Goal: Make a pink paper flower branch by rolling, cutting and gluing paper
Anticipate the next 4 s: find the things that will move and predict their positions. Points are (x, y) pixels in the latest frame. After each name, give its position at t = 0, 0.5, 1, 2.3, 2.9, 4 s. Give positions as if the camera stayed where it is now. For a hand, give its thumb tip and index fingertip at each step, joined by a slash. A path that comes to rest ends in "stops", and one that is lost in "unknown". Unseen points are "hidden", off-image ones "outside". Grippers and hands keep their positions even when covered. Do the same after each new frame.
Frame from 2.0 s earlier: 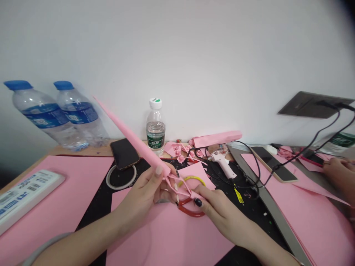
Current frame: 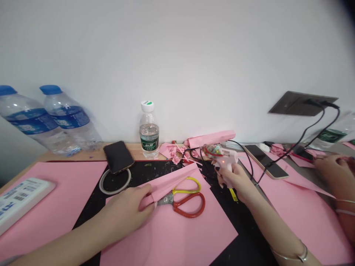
rolled pink paper stem: (153, 194) (164, 186) (168, 182) (166, 183) stops
pale pink hot glue gun: (224, 158) (216, 168) (219, 165) (208, 172) (204, 177) (198, 193)
left hand: (151, 200)/(148, 206) (165, 193)/(161, 188) (163, 181)/(174, 176) (169, 187)/(170, 191) (170, 189)/(173, 196) (169, 189)/(170, 198)
right hand: (217, 167)/(213, 164) (209, 177)/(212, 184) (212, 177)/(210, 180) (203, 186)/(198, 177) (202, 190)/(200, 193) (209, 194)/(199, 187)

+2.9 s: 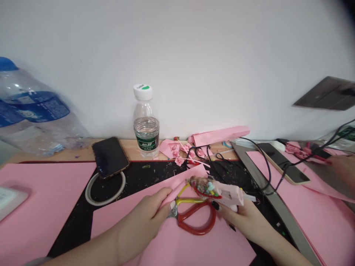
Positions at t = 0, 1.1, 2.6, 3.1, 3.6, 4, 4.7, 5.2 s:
rolled pink paper stem: (169, 198) (168, 198) (168, 197) (170, 203) (170, 202) (171, 202) (157, 194) (157, 194)
pale pink hot glue gun: (221, 193) (212, 211) hidden (230, 170) stops
small pink paper flower: hidden hidden (194, 153) (212, 156) (222, 153) (218, 155) (187, 195) (193, 249)
left hand: (174, 202)/(177, 208) (173, 204)/(174, 213) (175, 201)/(178, 202) (173, 210)/(180, 216) unknown
right hand: (214, 203)/(211, 206) (221, 207)/(209, 196) (209, 150)/(205, 152) (222, 156)/(218, 156) (227, 152)/(228, 154) (222, 153)/(222, 154) (195, 194)/(196, 193) (211, 242)/(200, 265)

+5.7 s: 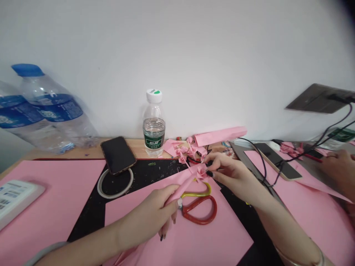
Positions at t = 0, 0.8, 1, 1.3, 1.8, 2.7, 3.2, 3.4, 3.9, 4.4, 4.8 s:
small pink paper flower: (200, 171) (192, 175) stops
left hand: (183, 199)/(184, 204) (182, 196)/(185, 203) (182, 195)/(185, 200) (181, 196)/(184, 202) (182, 195)/(183, 205) (182, 191)/(186, 197) (182, 193)/(187, 197) (182, 193)/(187, 195) (183, 195)/(187, 197) (183, 194)/(187, 198) (182, 193)/(188, 192)
right hand: (211, 171)/(214, 176) (201, 174)/(201, 181) (202, 175)/(199, 180) (201, 176)/(197, 177) (200, 175)/(197, 178) (201, 174)/(195, 178) (201, 175)/(194, 179) (201, 176)/(194, 179) (203, 180)/(196, 179) (198, 179)/(191, 176) (197, 179)/(191, 178)

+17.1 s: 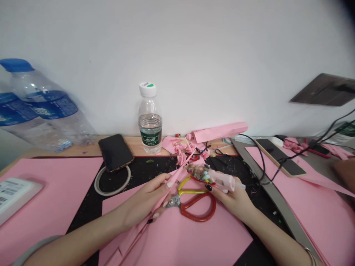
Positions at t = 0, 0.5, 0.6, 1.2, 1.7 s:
pale pink hot glue gun: (216, 178) (215, 178) (216, 178) (210, 183) (227, 155)
right hand: (210, 184)/(206, 185) (210, 185)/(206, 186) (210, 184)/(206, 184) (209, 187)/(207, 184) (231, 166)/(233, 155)

